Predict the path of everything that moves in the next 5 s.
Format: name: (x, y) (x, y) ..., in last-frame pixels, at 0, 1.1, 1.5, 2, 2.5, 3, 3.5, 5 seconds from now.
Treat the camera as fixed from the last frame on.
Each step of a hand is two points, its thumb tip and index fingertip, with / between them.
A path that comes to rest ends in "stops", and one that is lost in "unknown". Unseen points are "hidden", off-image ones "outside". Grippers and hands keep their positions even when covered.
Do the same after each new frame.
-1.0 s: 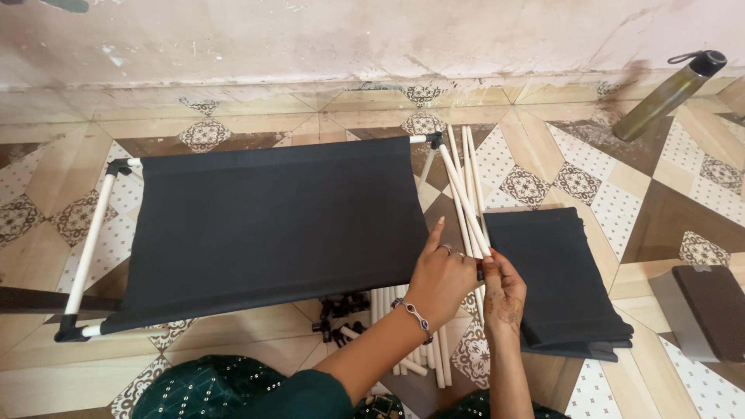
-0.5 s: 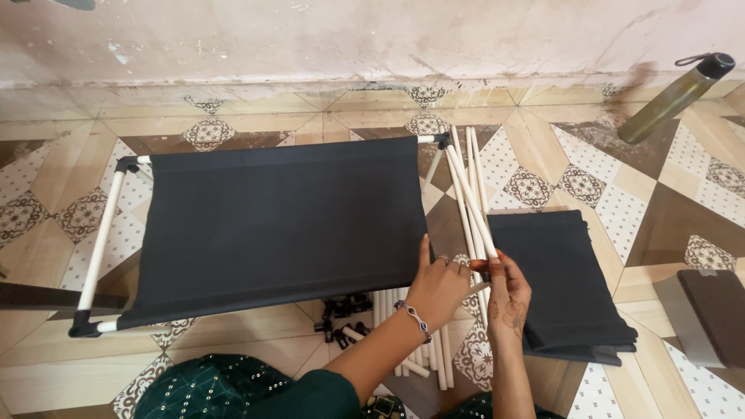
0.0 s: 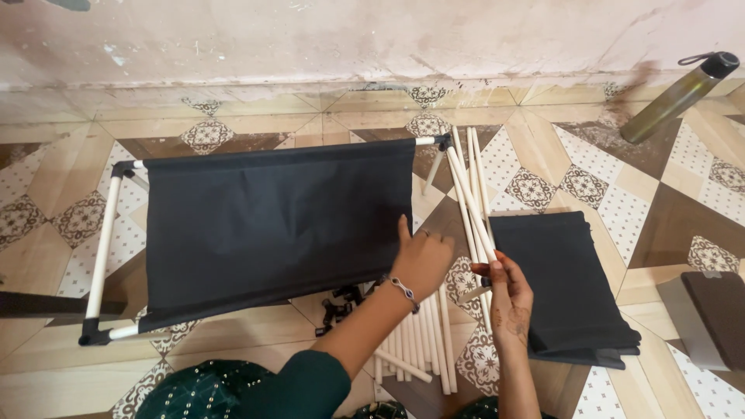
black fabric shelf sheet: (279, 233) (266, 232) (269, 230) (267, 230) (276, 230) (276, 225) (275, 229) (256, 231)
white pipe end frame with black connectors: (471, 207) (474, 217) (471, 219) (472, 223) (473, 222) (467, 221) (447, 218) (423, 236)
white pipe end frame with black connectors: (104, 250) (104, 250) (104, 250) (104, 250) (134, 251) (142, 246) (137, 246) (164, 250)
long white rod: (279, 300) (278, 285) (278, 285) (278, 285) (292, 280) (298, 270) (300, 277) (302, 279)
long white rod: (283, 154) (278, 152) (281, 151) (278, 152) (285, 170) (282, 165) (274, 167) (245, 173)
left hand: (440, 252)/(443, 248) (425, 138)/(423, 137) (424, 127)/(422, 132) (416, 140)/(421, 133) (407, 173)/(414, 167) (435, 216)/(440, 185) (416, 272)/(429, 244) (144, 290)/(134, 280)
right hand: (495, 263)/(488, 253) (439, 131)/(439, 137) (436, 133)/(437, 139) (441, 131)/(441, 137) (435, 141)/(446, 138) (433, 177)/(454, 154) (432, 228)/(455, 208) (213, 315)/(202, 292)

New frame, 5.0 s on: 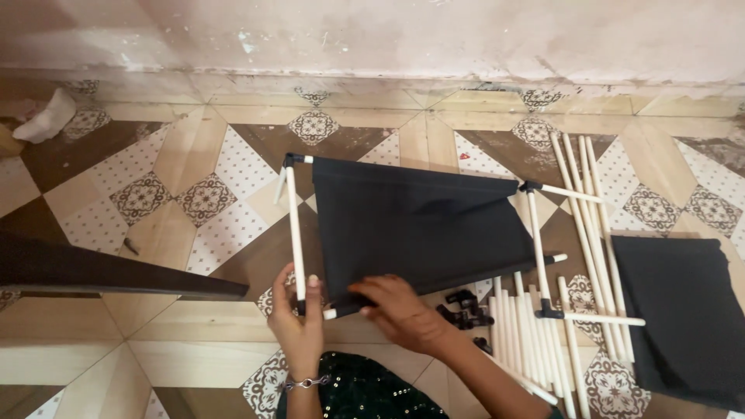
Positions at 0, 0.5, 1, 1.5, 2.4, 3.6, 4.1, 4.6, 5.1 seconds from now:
black fabric shelf sheet: (413, 233) (397, 219) (398, 215) (384, 220) (427, 202) (465, 209) (452, 218) (459, 247) (459, 247)
white pipe end frame with black connectors: (296, 236) (296, 234) (306, 239) (312, 248) (292, 262) (354, 277) stops
long white rod: (448, 285) (434, 261) (436, 255) (418, 248) (447, 241) (437, 270) (356, 369) (463, 281) (715, 258)
long white rod: (417, 175) (417, 175) (417, 175) (424, 174) (418, 221) stops
left hand: (312, 280)/(297, 267) (305, 280)/(295, 264) (306, 269)/(288, 256) (312, 172)/(311, 156) (301, 163)/(306, 145) (383, 289)/(373, 274) (309, 361)/(295, 351) (446, 356)/(443, 346) (564, 330)/(561, 300)
right hand: (367, 310)/(357, 287) (343, 322)/(336, 316) (366, 313)/(353, 299) (328, 165)/(319, 158) (390, 270)/(386, 246) (461, 254)/(448, 242) (447, 268)/(439, 255) (523, 307)/(489, 285) (664, 324)/(650, 307)

